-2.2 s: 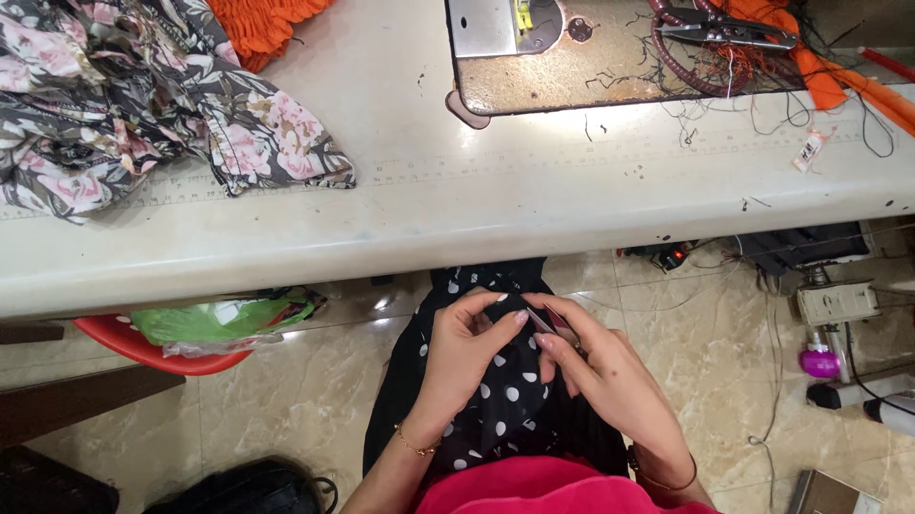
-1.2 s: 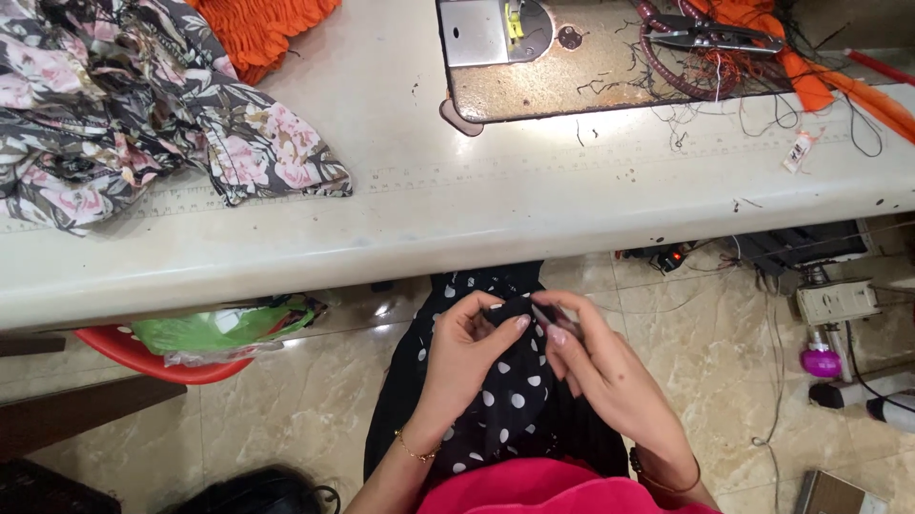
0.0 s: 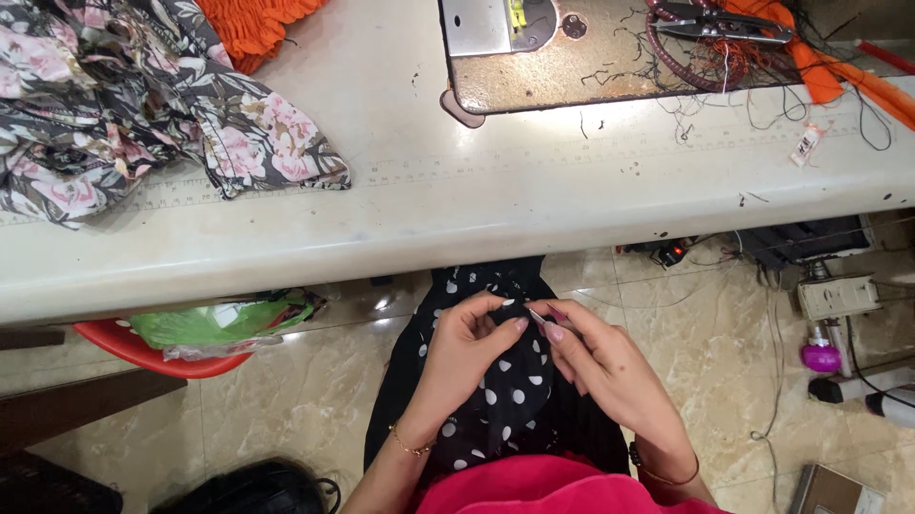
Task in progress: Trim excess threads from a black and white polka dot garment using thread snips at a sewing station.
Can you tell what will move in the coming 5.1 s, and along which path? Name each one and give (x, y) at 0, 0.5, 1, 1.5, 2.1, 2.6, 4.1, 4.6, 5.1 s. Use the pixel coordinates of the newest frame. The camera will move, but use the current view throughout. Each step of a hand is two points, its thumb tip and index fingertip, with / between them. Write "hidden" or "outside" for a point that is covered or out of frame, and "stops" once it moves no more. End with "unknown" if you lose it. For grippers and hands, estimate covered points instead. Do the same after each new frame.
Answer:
metal thread snips with pink handle: (558, 331) (566, 348) (572, 359) (587, 334) (581, 313) (582, 315) hidden (584, 326) (602, 326)
left hand: (521, 323)/(521, 316) (535, 327)/(525, 301) (525, 324)/(525, 322) (517, 328)/(525, 321) (517, 320)/(520, 312) (521, 320)/(524, 313) (552, 360)/(538, 345) (521, 319)/(526, 316) (525, 320)/(522, 309)
right hand: (555, 328)/(535, 307) (555, 319)/(533, 318) (556, 322)/(525, 310) (602, 286)/(560, 274) (548, 311)/(545, 306) (567, 307)/(549, 305) (575, 280)/(587, 276) (543, 327)/(537, 323) (561, 317)/(559, 312)

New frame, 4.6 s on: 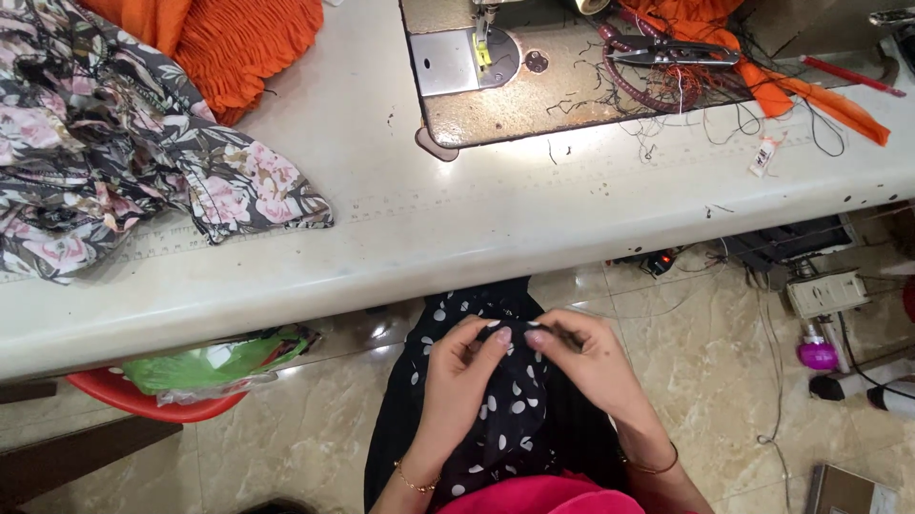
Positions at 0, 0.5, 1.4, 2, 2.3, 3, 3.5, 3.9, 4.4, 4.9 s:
metal thread snips with pink handle: (569, 338) (585, 338) (560, 357) (569, 345) (575, 340) (613, 318) (574, 335) (572, 347) (565, 336) (574, 336)
left hand: (507, 336)/(512, 333) (510, 336)/(506, 326) (506, 345)/(496, 350) (503, 344)/(495, 352) (518, 346)/(507, 353) (498, 341)/(498, 336) (488, 337)/(486, 324) (525, 336)/(533, 321) (509, 334)/(514, 333) (507, 323)/(510, 324)
right hand: (530, 342)/(523, 338) (545, 331)/(544, 327) (526, 343)/(526, 338) (536, 331)/(522, 319) (535, 333)/(540, 331) (589, 300)/(582, 295) (543, 324)/(543, 323) (541, 341)/(540, 347) (542, 341)/(556, 302) (537, 352)/(520, 331)

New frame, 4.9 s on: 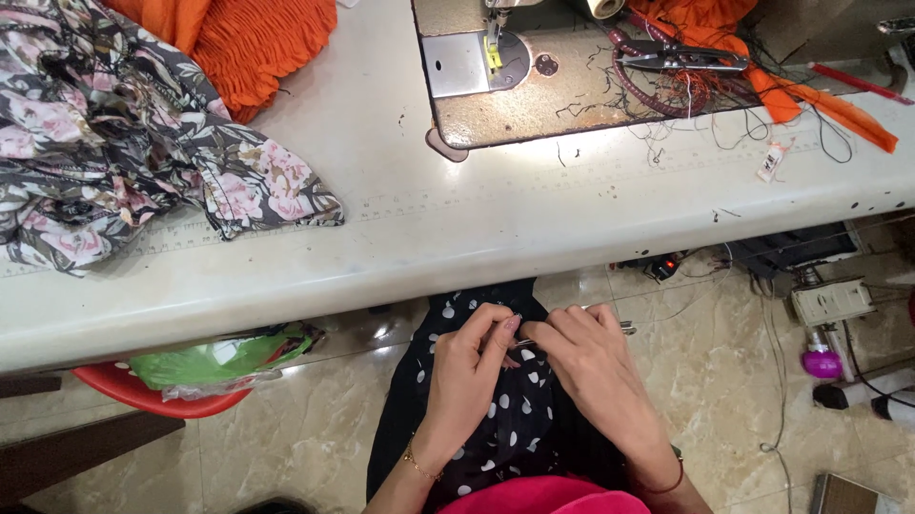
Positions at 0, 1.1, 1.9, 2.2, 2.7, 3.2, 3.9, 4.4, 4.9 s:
metal thread snips with pink handle: (579, 334) (582, 333) (579, 329) (578, 330) (566, 344) (555, 344) (557, 346) (557, 345) (566, 330)
left hand: (512, 321)/(516, 322) (535, 346)/(519, 320) (511, 325)/(517, 335) (528, 338)/(525, 329) (516, 327)/(521, 319) (503, 315)/(525, 330) (504, 318)/(524, 332) (523, 328)/(528, 332) (532, 337)/(531, 329)
right hand: (542, 350)/(526, 329) (544, 331)/(540, 330) (544, 322)/(543, 331) (543, 322)/(542, 329) (562, 344)/(538, 319) (543, 351)/(531, 314) (549, 345)/(532, 315) (550, 339)/(533, 325) (558, 326)/(549, 334)

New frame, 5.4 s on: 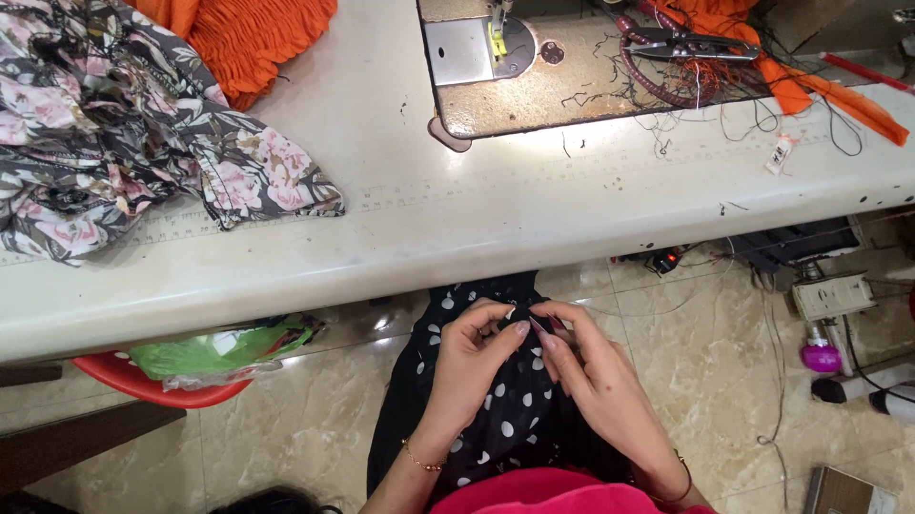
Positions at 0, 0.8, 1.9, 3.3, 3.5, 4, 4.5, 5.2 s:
metal thread snips with pink handle: (558, 337) (559, 338) (559, 349) (576, 372) (576, 377) (575, 379) (576, 381) (580, 366)
left hand: (522, 328)/(527, 320) (528, 330)/(529, 323) (526, 334)/(525, 330) (532, 336)/(534, 333) (534, 340)/(536, 335) (521, 327)/(530, 338) (521, 328)/(530, 339) (515, 321)/(516, 337)
right hand: (547, 341)/(539, 310) (550, 339)/(543, 315) (550, 341)/(536, 324) (559, 331)/(536, 323) (561, 331)/(542, 328) (564, 340)/(545, 323) (571, 344)/(557, 333) (567, 333)/(537, 315)

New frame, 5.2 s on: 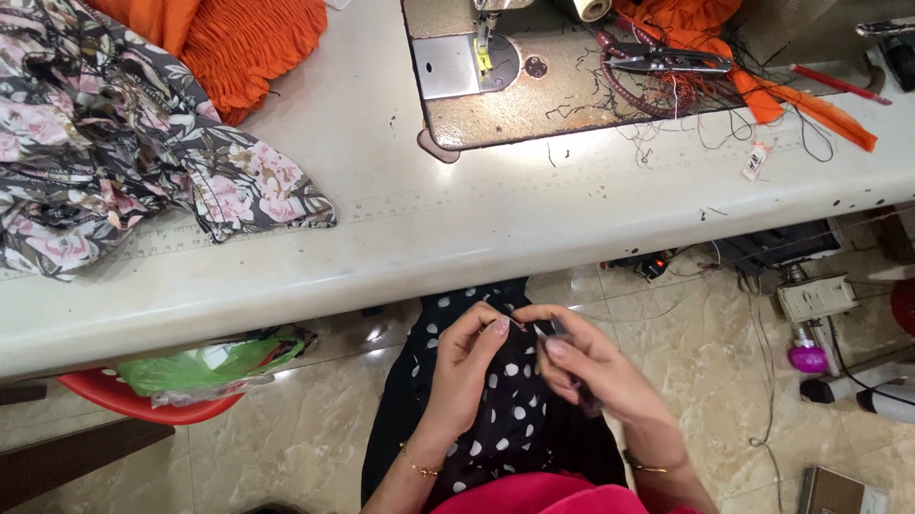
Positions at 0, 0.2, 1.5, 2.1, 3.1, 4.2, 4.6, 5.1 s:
metal thread snips with pink handle: (569, 368) (573, 325) (568, 344) (575, 338) (590, 342) (576, 348) (575, 350) (637, 326)
left hand: (505, 326)/(506, 341) (508, 325)/(515, 332) (522, 338)/(525, 342) (527, 344)/(519, 337) (497, 334)/(504, 341) (510, 331)/(497, 313) (519, 336)/(508, 312) (510, 329)/(496, 313)
right hand: (555, 336)/(526, 319) (562, 326)/(542, 309) (546, 320)/(551, 319) (547, 327)/(550, 326) (575, 315)/(562, 307) (537, 334)/(543, 320) (537, 326)/(542, 316) (635, 301)/(623, 300)

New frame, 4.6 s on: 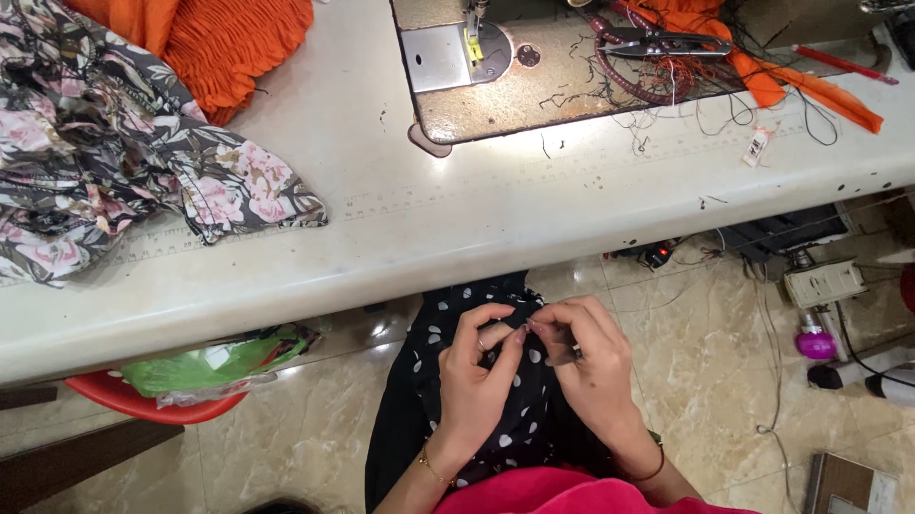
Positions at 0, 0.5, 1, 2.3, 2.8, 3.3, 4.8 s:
metal thread snips with pink handle: (575, 347) (638, 322) (582, 338) (572, 346) (582, 329) (557, 326) (582, 326)
left hand: (518, 334)/(506, 310) (509, 327)/(495, 311) (503, 326)/(487, 304) (526, 334)/(528, 319) (503, 315)/(506, 323) (505, 317)/(509, 324) (525, 340)/(515, 323)
right hand: (536, 323)/(540, 313) (635, 297)/(623, 296) (540, 322)/(547, 315) (545, 336)/(545, 322) (550, 331)/(538, 304) (554, 327)/(537, 298) (546, 324)/(546, 323)

